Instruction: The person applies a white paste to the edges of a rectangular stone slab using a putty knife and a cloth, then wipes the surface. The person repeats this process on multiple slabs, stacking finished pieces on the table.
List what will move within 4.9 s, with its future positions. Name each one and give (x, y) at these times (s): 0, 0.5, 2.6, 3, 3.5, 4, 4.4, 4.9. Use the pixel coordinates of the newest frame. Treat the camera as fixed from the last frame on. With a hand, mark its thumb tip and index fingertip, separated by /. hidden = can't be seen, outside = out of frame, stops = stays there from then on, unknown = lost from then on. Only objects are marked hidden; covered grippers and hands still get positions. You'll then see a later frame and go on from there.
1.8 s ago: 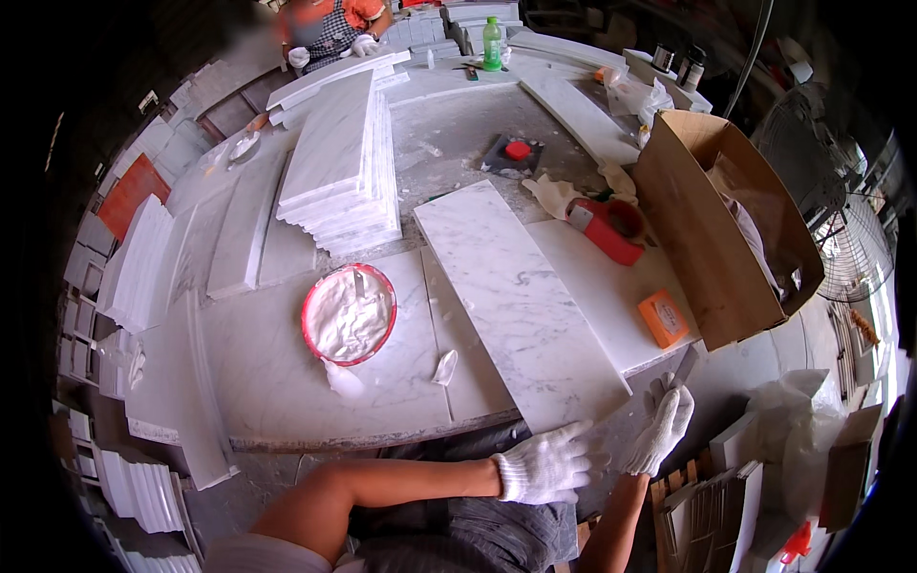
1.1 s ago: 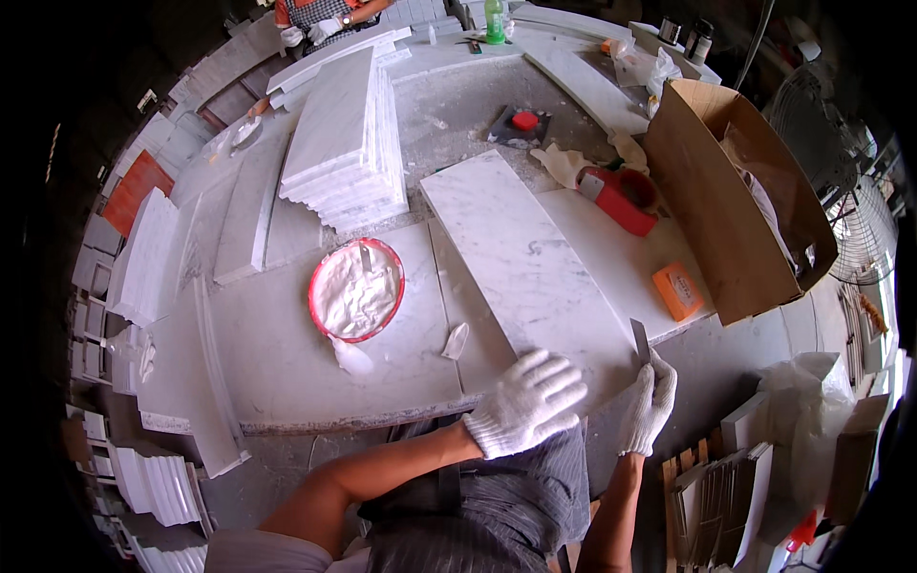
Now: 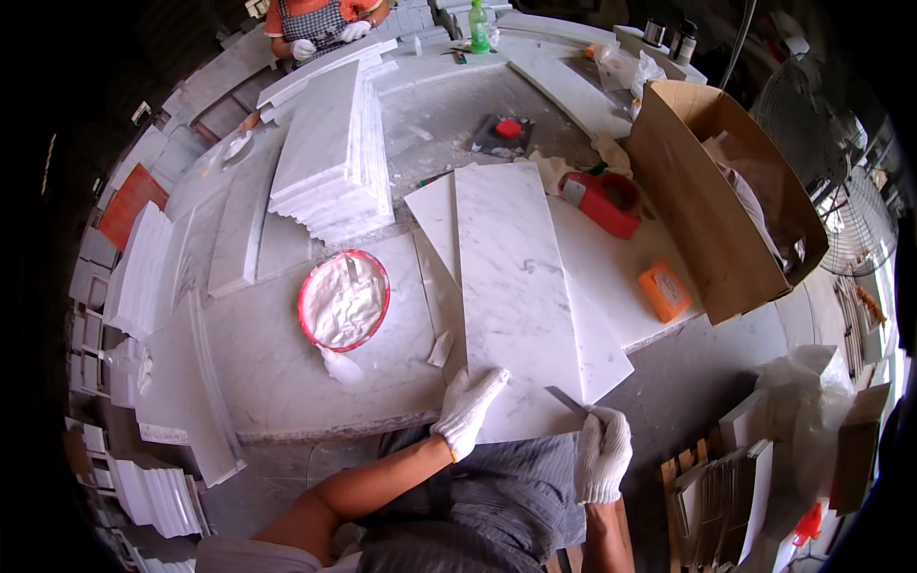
grey-veined white marble slab: (516, 294) (516, 297) (183, 397) (181, 333) (218, 231) (234, 209) (237, 218) (236, 219)
metal putty knife: (569, 403) (576, 402) (549, 266) (532, 245) (523, 253) (529, 259) (529, 259) (522, 255)
left hand: (501, 375)/(501, 372) (494, 362)/(496, 365) (191, 436)/(194, 425) (198, 383)/(197, 373) (204, 265)/(214, 264) (219, 242)/(227, 242) (223, 249)/(228, 258) (195, 227)/(190, 232)
right hand: (594, 420)/(595, 413) (596, 416)/(590, 416) (568, 282)/(563, 281) (552, 257)/(549, 256) (543, 262)/(542, 266) (549, 269)/(545, 272) (548, 268)/(545, 272) (541, 268)/(539, 269)

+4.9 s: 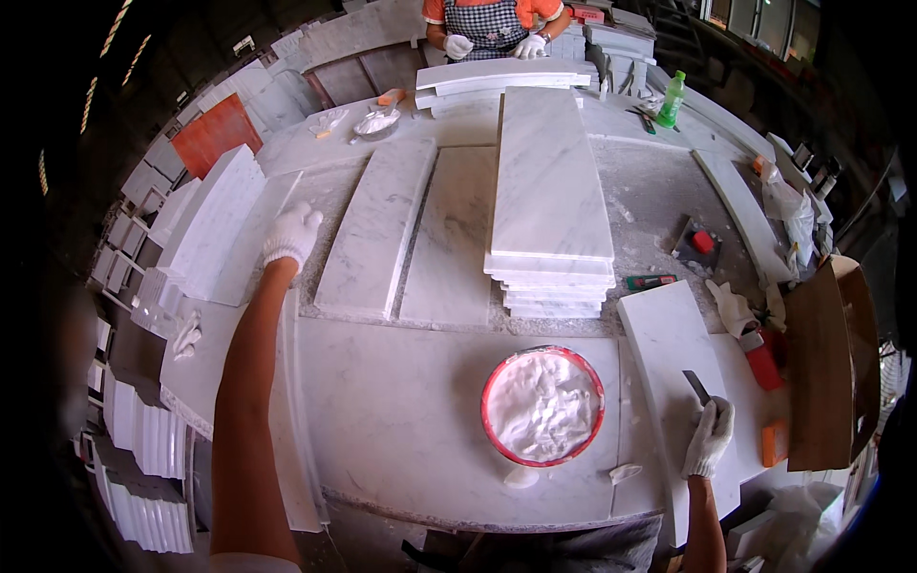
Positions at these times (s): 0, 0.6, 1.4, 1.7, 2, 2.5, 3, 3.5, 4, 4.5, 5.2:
grey-veined white marble slab: (375, 226) (375, 226) (375, 226) (375, 226) (375, 226) (375, 226) (372, 228) (370, 219) (379, 227) (378, 211) (369, 258)
metal putty knife: (698, 388) (706, 380) (718, 538) (735, 520) (767, 517) (782, 468) (677, 357) (667, 338) stops
left hand: (318, 215)/(307, 216) (619, 560)/(629, 543) (715, 457)/(727, 416) (716, 432)/(723, 393) (684, 561)/(710, 530) outside/(660, 570) (403, 312)/(387, 300) (380, 299)/(360, 287) (347, 262)/(326, 257) (349, 235)/(350, 239) (348, 288)/(356, 287)
right hand: (711, 406)/(708, 406) (719, 401)/(714, 399) (713, 552)/(708, 547) (728, 527)/(719, 522) (758, 527)/(750, 516) (777, 489)/(772, 474) (694, 373)/(687, 374) (683, 353)/(678, 355) (680, 360)/(674, 365) (681, 365)/(678, 367) (680, 354)/(676, 356)

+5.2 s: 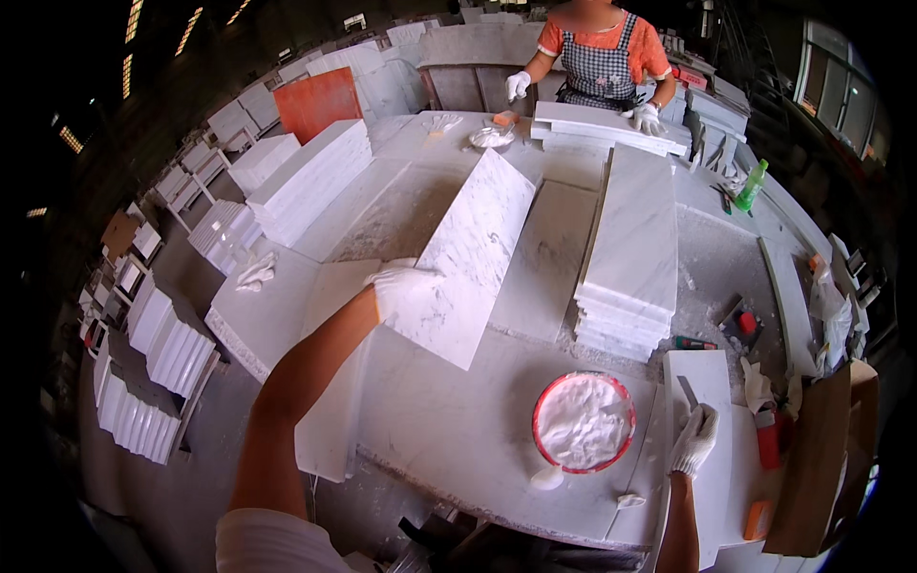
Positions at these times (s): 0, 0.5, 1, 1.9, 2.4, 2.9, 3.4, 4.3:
grey-veined white marble slab: (461, 258) (324, 350) (317, 368) (329, 373) stops
metal putty knife: (689, 395) (685, 386) (694, 386) (708, 440) outside outside outside (706, 552)
left hand: (441, 278)/(446, 279) (292, 392)/(303, 383) (283, 408)/(295, 396) (333, 386)/(332, 368) outside/(688, 565) (721, 437)/(726, 398) outside (642, 565)/(633, 565)
right hand: (700, 411)/(696, 413) (696, 400)/(693, 401) (704, 400)/(700, 402) (716, 456)/(708, 452) outside outside outside (700, 567)/(697, 561)

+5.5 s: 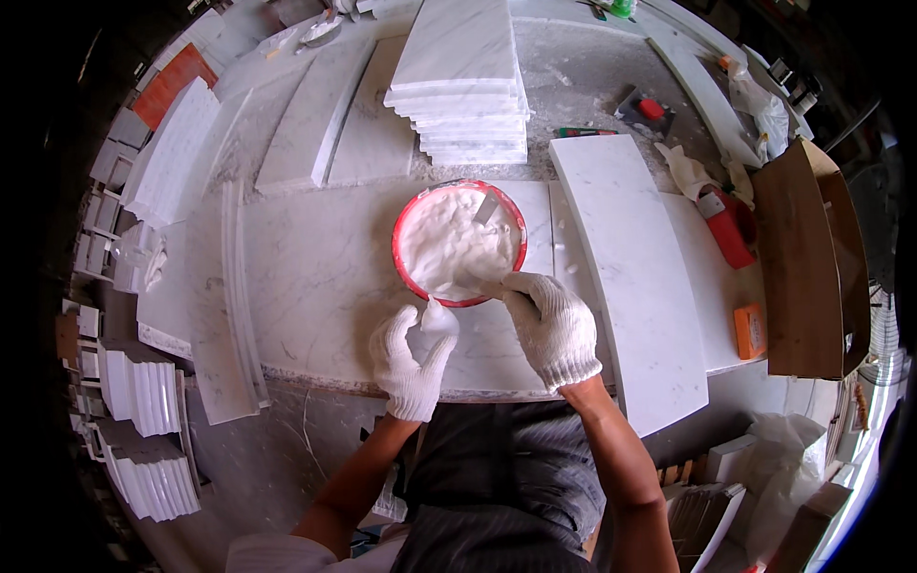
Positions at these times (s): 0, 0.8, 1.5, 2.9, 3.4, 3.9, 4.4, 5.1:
metal putty knife: (490, 289) (492, 292) (706, 310) (707, 292) (668, 275) (680, 265) (682, 266) (709, 285)
small white squeeze bottle: (434, 324) (434, 320) (502, 373) (662, 289) (660, 271) (659, 271) (662, 266) (666, 253)
left hand: (448, 340)/(410, 313) (440, 335)/(410, 311) (513, 378)/(502, 358) (664, 303)/(646, 274) (664, 284)/(643, 262) (661, 286)/(644, 262) (662, 282)/(645, 245) (644, 255)/(665, 236)
right hand: (510, 295)/(511, 280) (518, 298)/(516, 285) (722, 327)/(717, 321) (716, 311)/(709, 310) (686, 289)/(684, 286) (695, 279)/(691, 279) (699, 279)/(694, 279) (717, 305)/(716, 302)

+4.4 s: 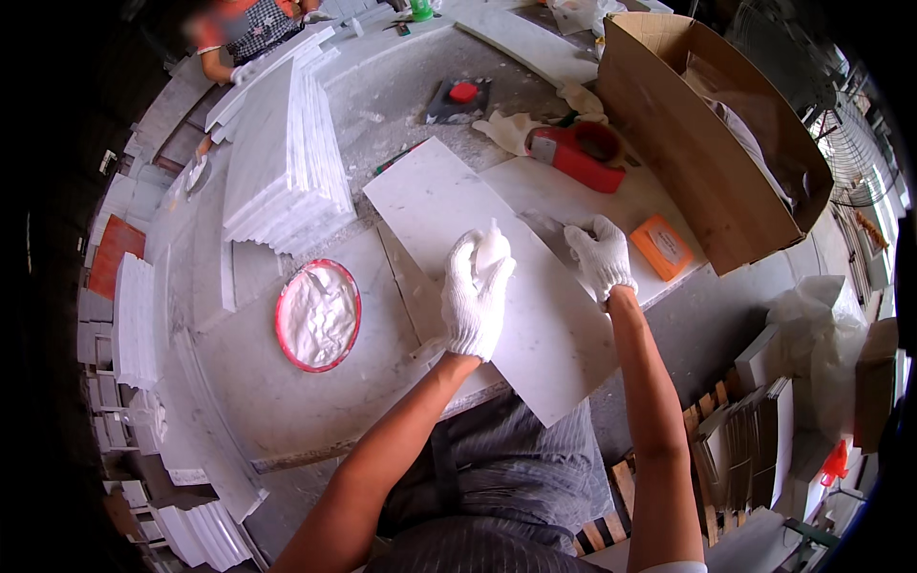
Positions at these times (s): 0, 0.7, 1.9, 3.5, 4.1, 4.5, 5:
metal putty knife: (546, 226) (583, 229) (583, 230) (586, 232) (545, 236) (362, 330) (352, 333)
small white squeeze bottle: (491, 248) (503, 228) (496, 232) (495, 233) (421, 322) (355, 386) (360, 391)
left hand: (508, 260)/(475, 234) (492, 241)/(499, 212) (488, 243)/(499, 218) (491, 241)/(498, 219) (438, 332)/(403, 304) (371, 390)/(339, 377) (377, 395)/(344, 383)
right hand: (569, 229)/(569, 231) (604, 245)/(603, 241) (604, 243)/(604, 240) (605, 245)/(605, 242) (569, 253)/(571, 240) (384, 325)/(383, 313) (369, 330)/(369, 320)

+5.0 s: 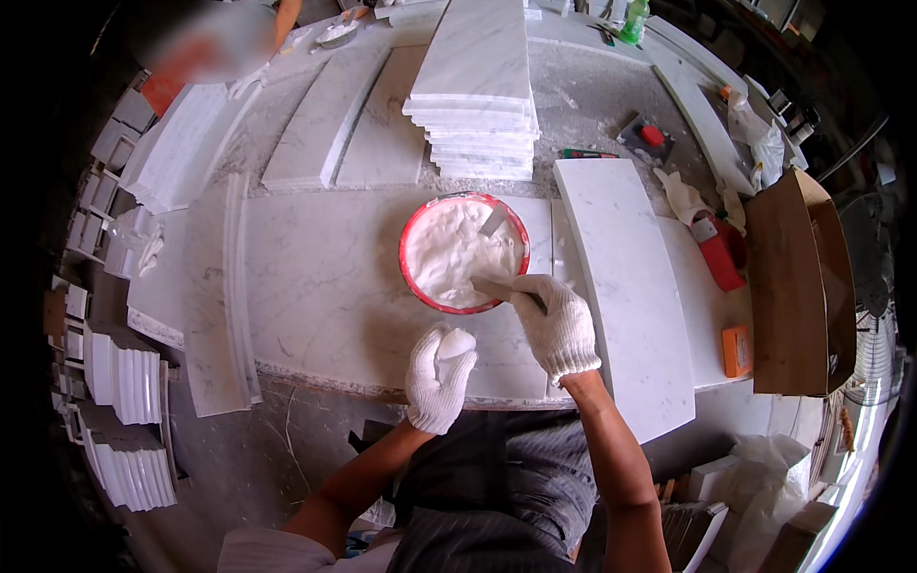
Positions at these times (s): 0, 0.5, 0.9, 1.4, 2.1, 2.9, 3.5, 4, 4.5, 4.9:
metal putty knife: (496, 288) (498, 291) (497, 292) (568, 339) (676, 435) (672, 415) (683, 411) (678, 405) (703, 424) (700, 437)
small white squeeze bottle: (453, 345) (451, 342) (446, 341) (435, 335) (562, 371) (563, 384) (612, 383) (650, 375) (667, 385) (672, 388)
left hand: (470, 357)/(440, 330) (469, 356)/(438, 327) (461, 353)/(432, 324) (456, 346)/(426, 311) (575, 388)/(568, 352) (573, 403)/(568, 365) (613, 398)/(624, 368) (645, 391)/(659, 361) (657, 389)/(682, 378) (660, 390)/(683, 385)
right hand: (519, 295)/(520, 285) (521, 299)/(522, 287) (520, 299)/(521, 290) (597, 358)/(593, 349) (678, 457)/(682, 451) (673, 439)/(679, 432) (684, 430)/(687, 426) (680, 426)/(684, 421) (698, 446)/(700, 441) (696, 456)/(697, 451)

